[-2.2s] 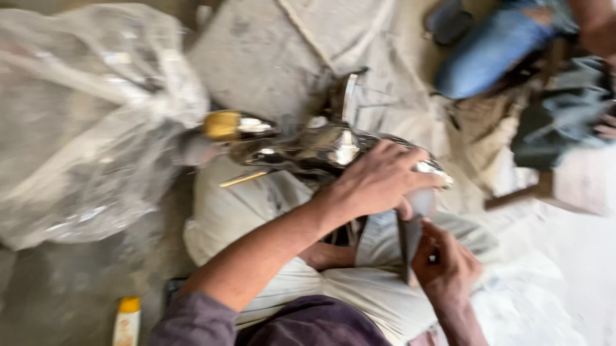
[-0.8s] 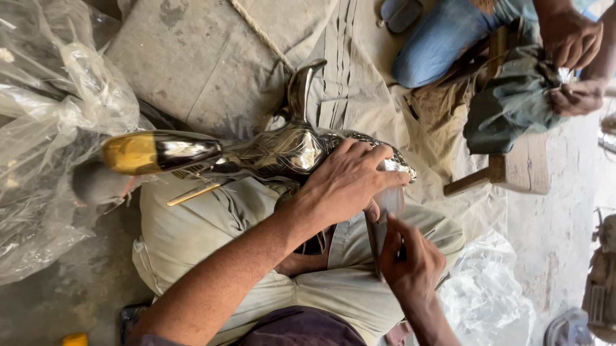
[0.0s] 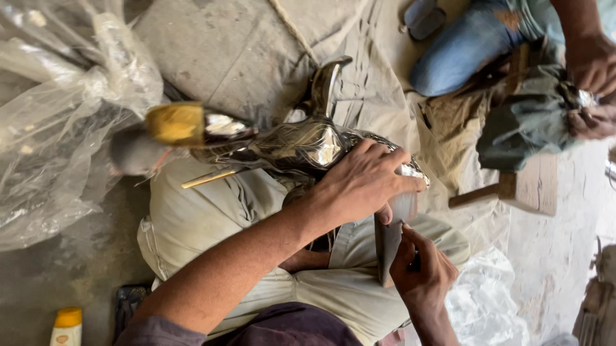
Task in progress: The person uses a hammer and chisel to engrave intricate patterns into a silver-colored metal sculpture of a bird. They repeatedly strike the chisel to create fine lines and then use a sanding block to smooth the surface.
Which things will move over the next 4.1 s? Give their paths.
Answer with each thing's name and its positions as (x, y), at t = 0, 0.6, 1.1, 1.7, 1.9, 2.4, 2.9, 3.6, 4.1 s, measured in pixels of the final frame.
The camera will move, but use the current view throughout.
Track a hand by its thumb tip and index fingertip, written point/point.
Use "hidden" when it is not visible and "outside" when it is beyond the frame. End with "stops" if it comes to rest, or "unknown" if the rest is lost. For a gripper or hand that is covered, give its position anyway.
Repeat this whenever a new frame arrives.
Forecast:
small metal chisel: (412, 252) (424, 225) (413, 236) (415, 238) (415, 239) (414, 219) (414, 239) (417, 238) (419, 216)
small grey sanding block: (402, 206) (399, 203) (401, 197) (402, 196) (401, 197) (400, 196) (396, 201) (396, 202) (394, 196)
left hand: (387, 208)/(422, 180) (388, 181)/(421, 176) (384, 205)/(418, 175) (385, 209)/(419, 176) (385, 210)/(420, 175) (384, 198)/(419, 177) (381, 199)/(414, 174) (383, 195)/(416, 173) (381, 201)/(413, 176)
right hand: (411, 218)/(409, 210) (411, 212)/(417, 198) (411, 236)/(414, 221) (412, 232)/(412, 217) (412, 229)/(413, 220) (412, 216)/(412, 214) stops

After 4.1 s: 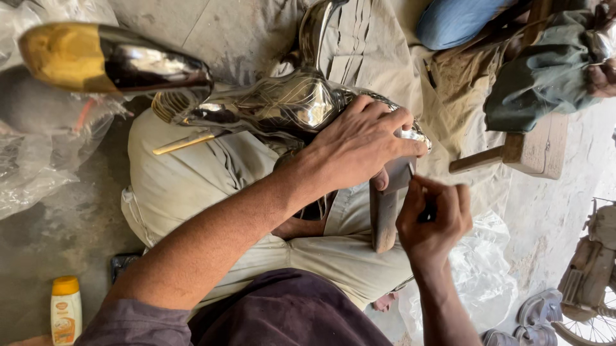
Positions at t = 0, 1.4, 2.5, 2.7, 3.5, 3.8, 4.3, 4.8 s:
small metal chisel: (423, 196) (417, 216) (421, 216) (430, 194) (391, 301) (391, 334) outside (275, 259)
wooden mallet stick: (387, 208) (387, 208) (387, 208) (387, 208) (389, 226) (393, 237) (383, 227) (452, 259)
small grey sanding block: (398, 173) (401, 177) (398, 181) (398, 175) (209, 274) (245, 220) stops
left hand: (382, 178)/(421, 153) (385, 177)/(422, 152) (387, 173)/(423, 152) (386, 173)/(423, 151) (245, 332)/(237, 281) outside/(352, 330) outside/(275, 345) (283, 262)/(275, 240)
right hand: (418, 194)/(418, 193) (418, 190)/(421, 192) (420, 189)/(424, 195) (424, 181)/(428, 179) (401, 300)/(403, 273) (397, 327)/(410, 290) (380, 270)/(417, 238) (442, 257)/(448, 253)

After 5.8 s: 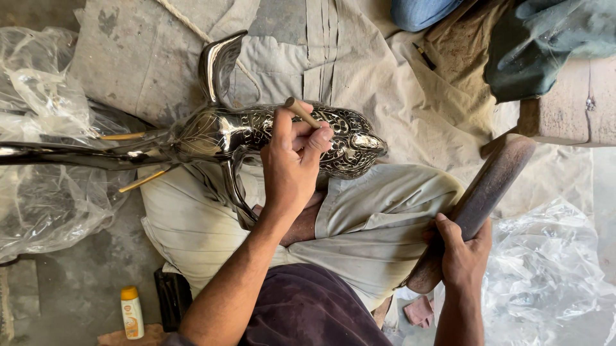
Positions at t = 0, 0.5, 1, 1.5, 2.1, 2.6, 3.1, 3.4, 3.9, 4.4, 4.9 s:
small metal chisel: (307, 117) (281, 125) (317, 117) (370, 111) (367, 108) (370, 113) (374, 108) (372, 106) (374, 106) (252, 216) (292, 271)
wooden mallet stick: (472, 211) (477, 209) (470, 205) (480, 154) (487, 125) (462, 159) (499, 121) (502, 100) (531, 99) (372, 256) (363, 294)
left hand: (327, 128)/(310, 113) (301, 132)/(286, 118) (336, 128)/(319, 108) (370, 130)/(376, 101) (371, 131)/(376, 98) (372, 134)/(378, 105) (374, 133)/(372, 105) (370, 131)/(368, 102) (370, 131)/(370, 102) (279, 231)/(267, 205) (294, 289)/(290, 264)
right hand: (444, 218)/(457, 214) (446, 214)/(459, 212) (442, 210)/(456, 209) (452, 200)/(478, 175) (494, 159)/(512, 133) (463, 165)/(459, 137) (499, 140)/(506, 108) (474, 155)/(496, 116) (473, 151)/(509, 110) (372, 290)/(380, 249) (309, 276)/(299, 260)

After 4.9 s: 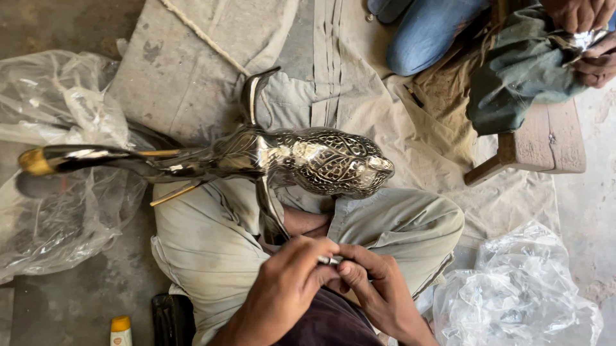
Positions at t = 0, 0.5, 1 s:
small metal chisel: (327, 259) (312, 249) hidden
wooden mallet stick: (392, 279) (390, 320) (390, 320)
left hand: (335, 269)/(331, 247) (313, 253)/(316, 240) (323, 261)/(322, 248)
right hand: (340, 266)/(328, 256) (315, 262)/(316, 244) (323, 253)/(317, 239)

